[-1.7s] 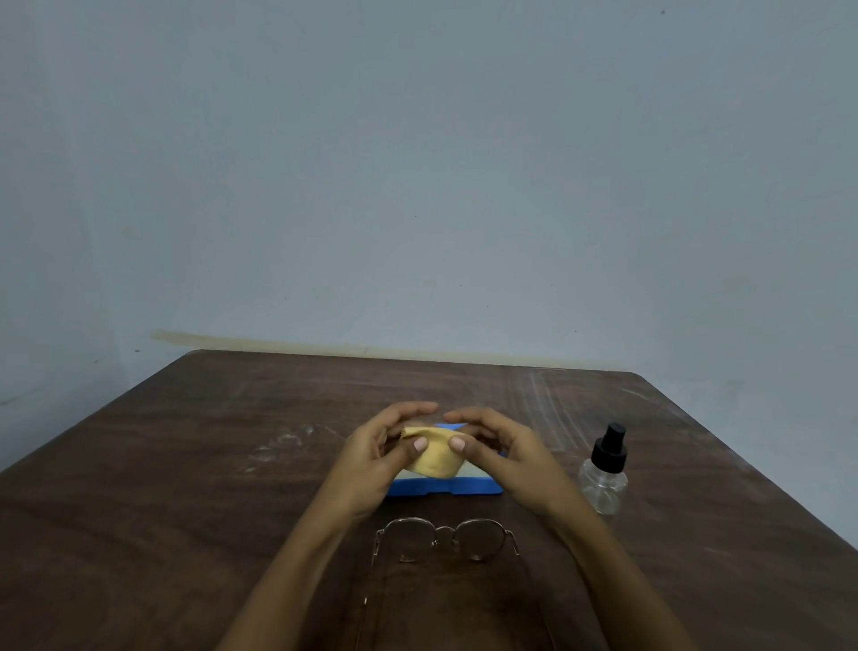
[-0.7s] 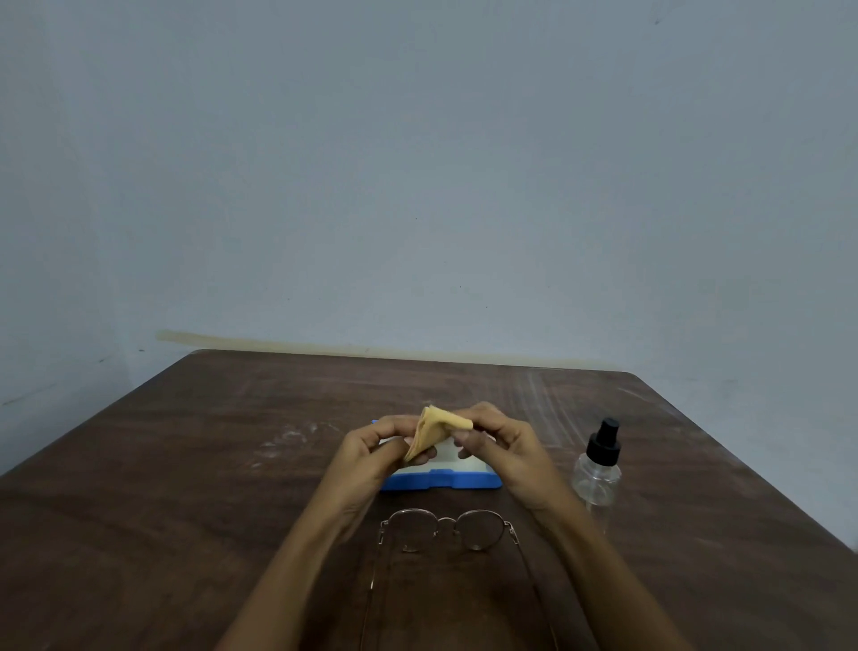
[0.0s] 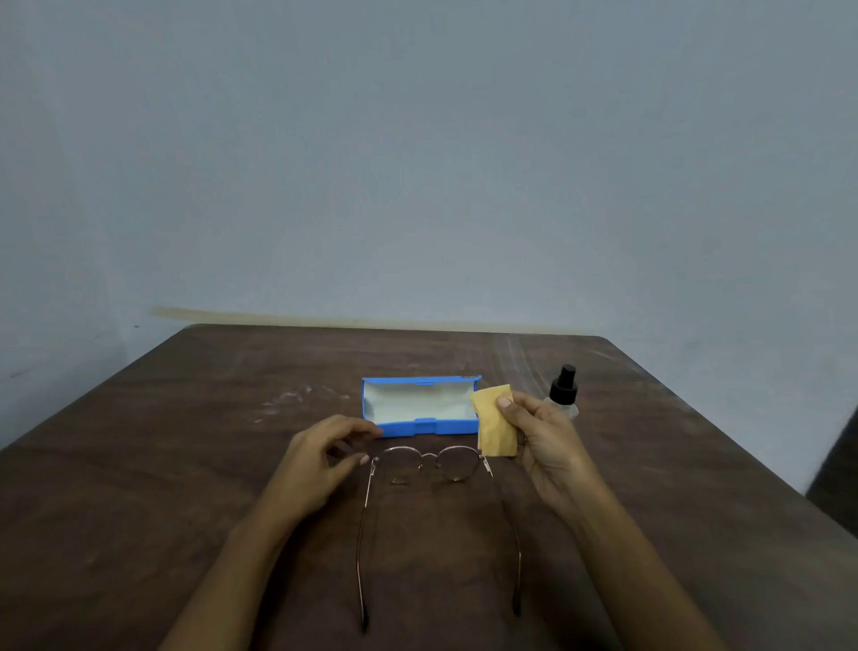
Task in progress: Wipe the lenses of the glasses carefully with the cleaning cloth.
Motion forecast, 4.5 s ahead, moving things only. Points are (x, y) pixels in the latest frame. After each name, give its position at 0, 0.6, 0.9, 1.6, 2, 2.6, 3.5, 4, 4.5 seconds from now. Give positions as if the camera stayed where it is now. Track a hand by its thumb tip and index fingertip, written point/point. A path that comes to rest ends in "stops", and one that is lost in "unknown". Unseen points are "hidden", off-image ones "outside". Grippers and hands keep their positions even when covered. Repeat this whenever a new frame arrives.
yellow cleaning cloth: (496, 421) (513, 452) (510, 451) (503, 481) (404, 452) (396, 439) (392, 441) (395, 449) (389, 446)
metal-framed eyeglasses: (429, 464) (431, 463) (425, 460) (408, 431) (401, 436) (420, 435) (421, 446) (415, 444) (416, 451)
left hand: (365, 460)/(380, 432) (376, 480)/(391, 445) (370, 470)/(381, 449) (357, 440)/(355, 454) (367, 447)/(365, 455) (360, 445)/(362, 451) (356, 445)/(364, 458) (344, 447)/(355, 453) (345, 444)/(358, 447)
right hand: (497, 399)/(486, 396) (518, 424)/(510, 425) (514, 428)/(509, 426) (506, 449)/(490, 446) (402, 422)/(403, 417) (380, 459)/(375, 442) (374, 497)/(367, 473) (371, 506)/(372, 487) (385, 460)/(366, 431)

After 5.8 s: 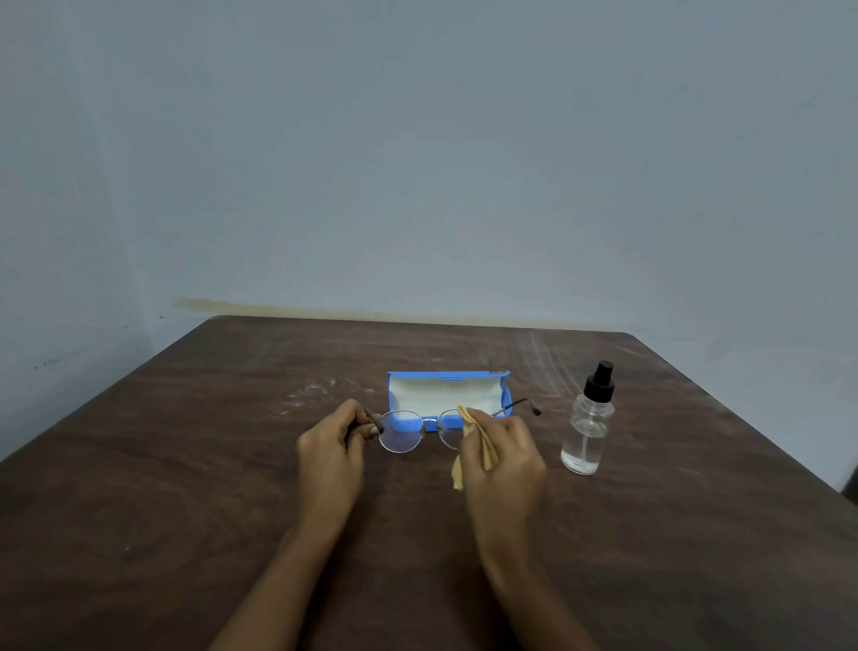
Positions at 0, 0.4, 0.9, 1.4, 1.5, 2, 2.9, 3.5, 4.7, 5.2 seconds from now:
yellow cleaning cloth: (475, 442) (477, 421) (465, 439) (470, 431) (464, 435) (464, 437) (465, 430) (475, 434) (488, 437) (447, 444)
metal-framed eyeglasses: (430, 425) (437, 427) (424, 432) (437, 434) (431, 435) (425, 435) (437, 433) (435, 430) (424, 397) (425, 381)
left hand: (360, 430)/(365, 436) (359, 436)/(371, 437) (347, 435)/(354, 436) (357, 443)/(372, 440) (357, 437)/(366, 439) (361, 428)/(360, 438) (350, 444)/(374, 440) (348, 444)/(378, 440) (370, 415)/(368, 432) (375, 418)/(379, 421)
right hand: (474, 430)/(469, 409) (466, 435)/(464, 411) (447, 455)/(444, 454) (456, 434)/(454, 417) (451, 439)/(445, 424) (449, 446)/(443, 433) (455, 439)/(452, 421) (474, 437)/(466, 422) (492, 420)/(477, 400) (467, 422)/(454, 398)

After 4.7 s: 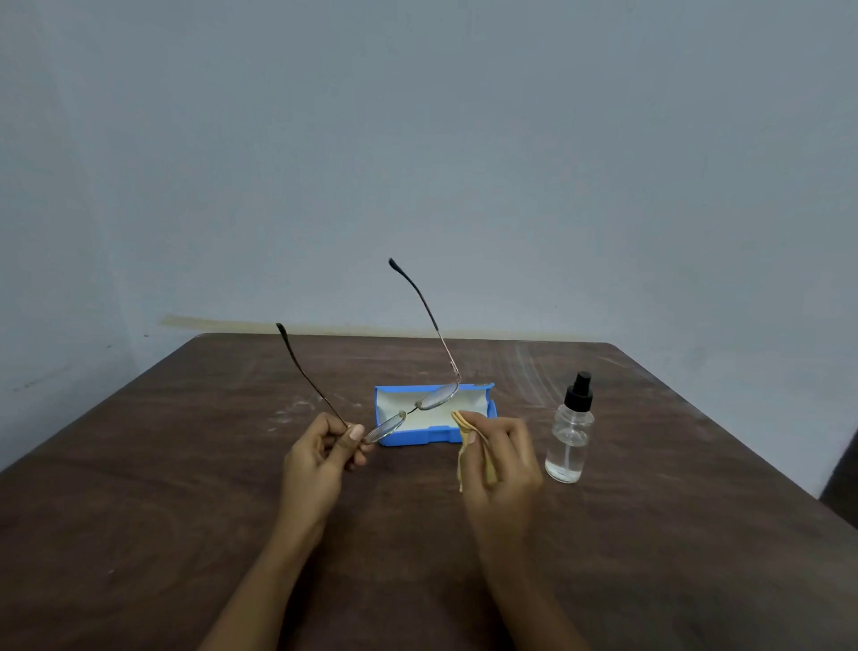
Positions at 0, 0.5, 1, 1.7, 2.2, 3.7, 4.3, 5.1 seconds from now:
yellow cleaning cloth: (472, 447) (432, 455) (403, 403) (405, 408) (398, 422) (392, 428) (392, 406) (450, 364)
metal-framed eyeglasses: (410, 409) (411, 394) (422, 395) (415, 396) (406, 389) (416, 399) (412, 397) (418, 406)
left hand: (358, 428)/(355, 446) (361, 432)/(366, 434) (371, 440)/(379, 442) (371, 450)/(375, 443) (379, 453)/(371, 440) (373, 453)/(374, 439) stops
right hand: (475, 431)/(460, 411) (450, 433)/(438, 410) (401, 424)/(392, 389) (404, 432)/(389, 400) (406, 449)/(386, 422) (391, 453)/(374, 425) (392, 435)/(373, 404) (453, 398)/(443, 359)

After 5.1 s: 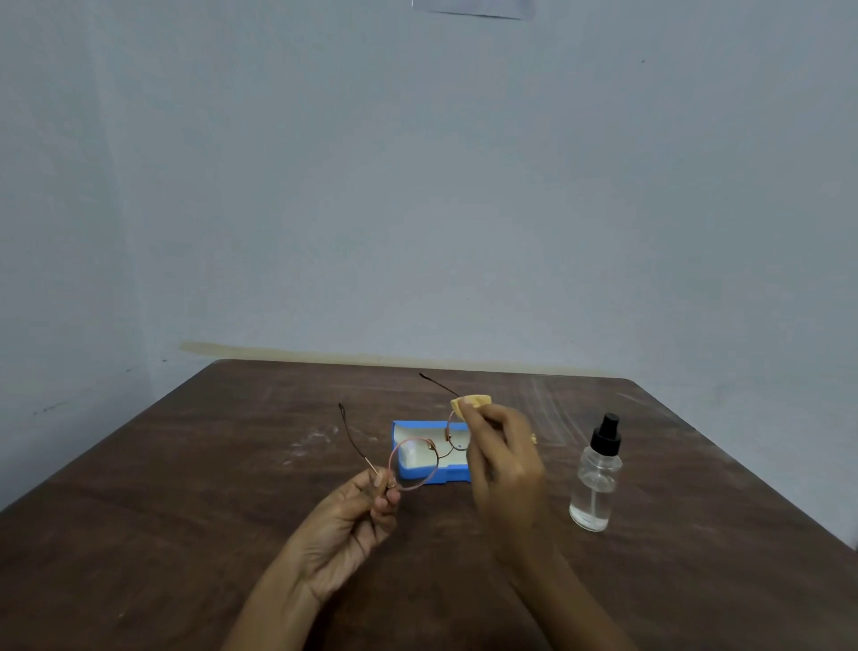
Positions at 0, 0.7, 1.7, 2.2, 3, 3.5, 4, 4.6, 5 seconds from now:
yellow cleaning cloth: (475, 404) (479, 433) (478, 438) (479, 415) (486, 438) (481, 418) (471, 443) (489, 426) (482, 413)
right hand: (477, 439)/(468, 399) (484, 465)/(469, 435) (479, 479)/(470, 442) (480, 455)/(471, 415) (486, 469)/(479, 435) (483, 460)/(475, 418) (467, 494)/(459, 452) (495, 464)/(485, 425) (485, 455)/(475, 414)

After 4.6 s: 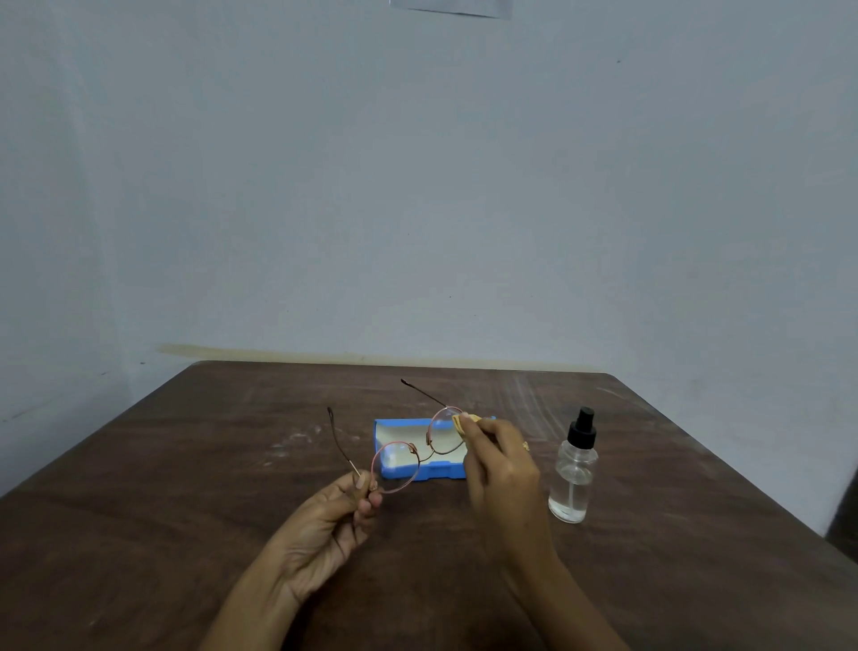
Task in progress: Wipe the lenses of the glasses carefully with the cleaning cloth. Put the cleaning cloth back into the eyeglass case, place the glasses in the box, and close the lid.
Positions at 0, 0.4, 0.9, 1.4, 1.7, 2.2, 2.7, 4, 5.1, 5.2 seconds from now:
yellow cleaning cloth: (466, 421) (459, 409) (449, 441) (493, 479) (515, 498) (537, 519) (558, 539) (595, 574) stops
metal-framed eyeglasses: (424, 450) (426, 453) (427, 453) (438, 465) (447, 471) (455, 479) (472, 508) (453, 503) (445, 508) (444, 506)
left hand: (371, 496)/(378, 486) (374, 492)/(378, 489) (374, 499)/(379, 485) (379, 491)/(384, 491) (383, 488)/(387, 491) (388, 489)/(388, 497) (403, 502)/(406, 516) (379, 493)/(392, 513) (369, 484)/(385, 487) (373, 485)/(388, 491)
right hand: (473, 459)/(463, 421) (464, 450)/(453, 410) (451, 484)/(440, 442) (495, 467)/(486, 435) (504, 473)/(501, 470) (525, 487)/(525, 485) (558, 519)/(555, 508) (497, 470)/(504, 444) (498, 493)/(486, 478) (497, 493)/(485, 482)

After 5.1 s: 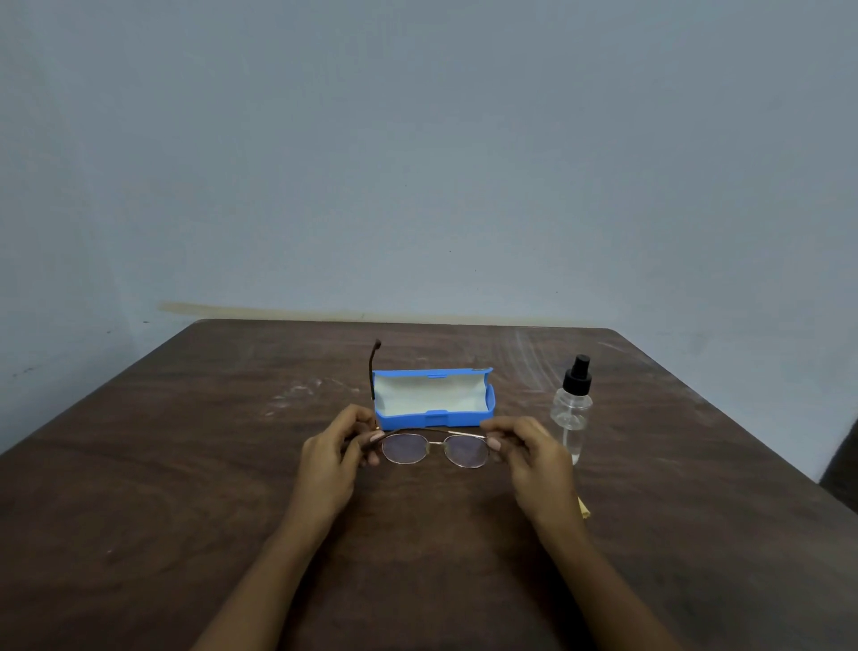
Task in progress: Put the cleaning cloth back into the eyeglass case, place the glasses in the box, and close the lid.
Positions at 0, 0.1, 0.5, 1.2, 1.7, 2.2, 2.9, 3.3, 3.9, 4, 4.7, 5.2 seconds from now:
yellow cleaning cloth: (583, 509) (583, 509) (583, 509) (583, 509) (583, 509) (583, 509) (583, 509) (583, 509) (583, 509) (583, 509) (562, 495) (568, 481)
metal-framed eyeglasses: (436, 446) (435, 445) (438, 447) (436, 454) (432, 441) (433, 461) (433, 473) stops
left hand: (366, 430)/(381, 432) (370, 431)/(384, 436) (377, 425)/(391, 434) (389, 446)/(385, 453) (388, 451)/(377, 437) (387, 471)/(378, 443) (390, 482)/(389, 466) (395, 491)/(385, 469) (463, 442)/(463, 439) (496, 441)/(497, 433) (547, 456)/(547, 440) (563, 447)/(561, 444)
right hand: (493, 439)/(481, 424) (492, 439)/(480, 428) (497, 439)/(482, 434) (497, 442)/(479, 436) (490, 442)/(481, 430) (492, 460)/(486, 436) (497, 472)/(485, 444) (496, 468)/(482, 443) (526, 446)/(504, 435) (547, 441)/(524, 432) (558, 487)/(566, 468) (563, 472)/(564, 460)

